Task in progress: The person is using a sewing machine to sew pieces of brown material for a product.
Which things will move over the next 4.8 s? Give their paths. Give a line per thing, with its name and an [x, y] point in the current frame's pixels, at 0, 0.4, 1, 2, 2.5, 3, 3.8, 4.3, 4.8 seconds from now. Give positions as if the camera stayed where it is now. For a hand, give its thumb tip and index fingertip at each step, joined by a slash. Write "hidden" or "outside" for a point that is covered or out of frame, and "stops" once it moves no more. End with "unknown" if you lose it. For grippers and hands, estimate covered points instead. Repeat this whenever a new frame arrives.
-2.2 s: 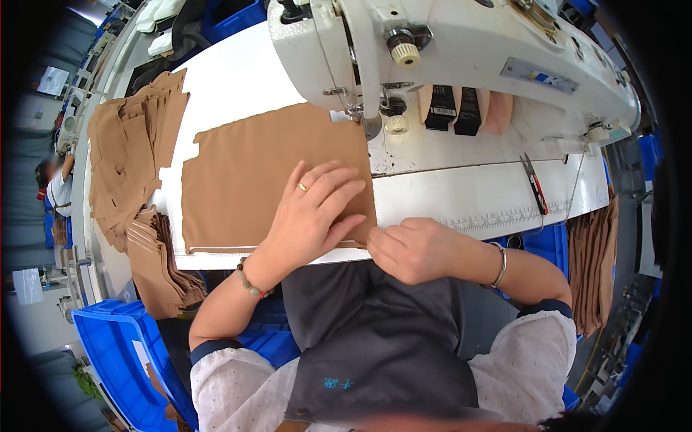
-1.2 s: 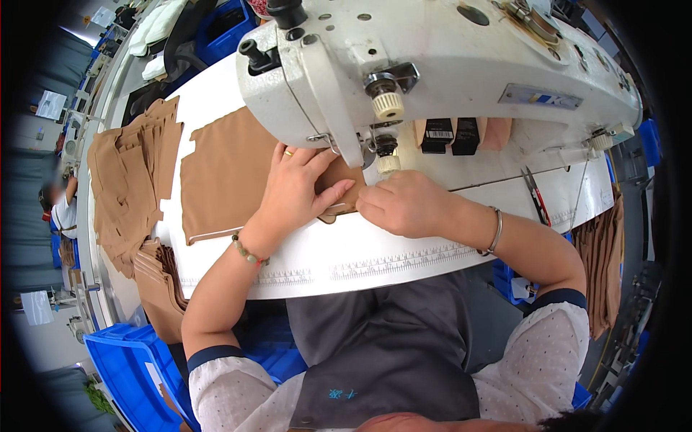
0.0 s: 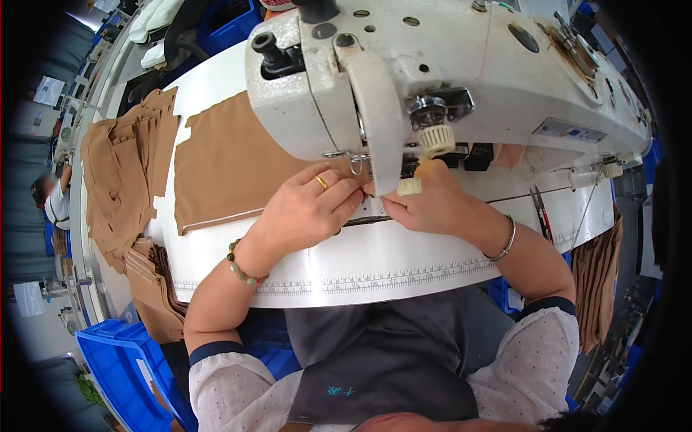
brown fabric pouch lining: [257, 160] [257, 160] [254, 154] [248, 154] [241, 152] [233, 192] [324, 265] [323, 300] [333, 302]
left hand: [342, 205]/[355, 193] [344, 205]/[355, 193] [335, 189]/[352, 174] [328, 182]/[337, 171] [327, 177]/[335, 163] [259, 212]/[243, 212] [306, 224]/[295, 203] [294, 248]/[287, 251] [303, 249]/[303, 251]
right hand: [386, 200]/[385, 196] [385, 206]/[389, 201] [385, 191]/[393, 185] [386, 187]/[386, 184] [382, 187]/[387, 185] [360, 227]/[358, 195] [371, 319]/[354, 294] [374, 267]/[365, 221] [384, 279]/[384, 241]

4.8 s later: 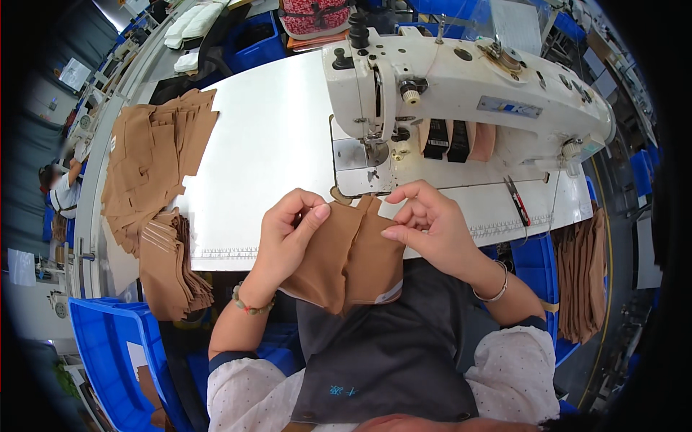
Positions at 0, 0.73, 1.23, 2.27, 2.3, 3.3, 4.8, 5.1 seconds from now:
brown fabric pouch lining: [346, 254] [228, 245] [293, 197] [295, 179] [295, 179] [298, 159] [278, 150] [276, 150]
left hand: [325, 208]/[323, 213] [241, 183]/[237, 184] [354, 166]/[352, 162] [354, 151]/[355, 137] [353, 151]/[355, 137] [349, 202]/[356, 185] [354, 156]/[349, 147] [353, 157]/[348, 147]
right hand: [388, 233]/[387, 202] [293, 273]/[281, 256] [374, 224]/[381, 221] [379, 210]/[371, 196] [378, 208]/[373, 197] [378, 200]/[372, 191] [378, 186]/[376, 179] [378, 190]/[373, 179]

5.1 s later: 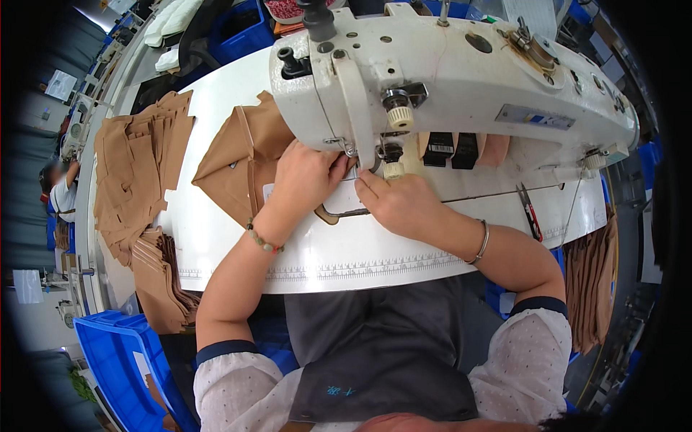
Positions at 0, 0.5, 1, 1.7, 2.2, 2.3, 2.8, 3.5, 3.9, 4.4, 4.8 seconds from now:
brown fabric pouch lining: [254, 159] [263, 163] [248, 163] [267, 218] [276, 255] [277, 262] [279, 267] [219, 267] [256, 237] [282, 220] [283, 218]
left hand: [343, 161]/[336, 149] [216, 144]/[206, 139] [268, 242]/[260, 207] [287, 223]/[285, 228] [210, 219]/[226, 230] [219, 225]/[230, 236] [261, 239]/[254, 234] [180, 246]/[179, 243] [316, 176]/[313, 171] [340, 168]/[334, 158] [348, 163]/[341, 144]
right hand: [371, 198]/[366, 186] [367, 198]/[358, 184] [372, 191]/[364, 179] [336, 226]/[330, 213] [328, 248]/[332, 242] [332, 258]/[335, 247] [323, 256]/[332, 251] [268, 314]/[244, 302] [341, 251]/[340, 246] [364, 237]/[370, 233] [364, 236]/[359, 225]

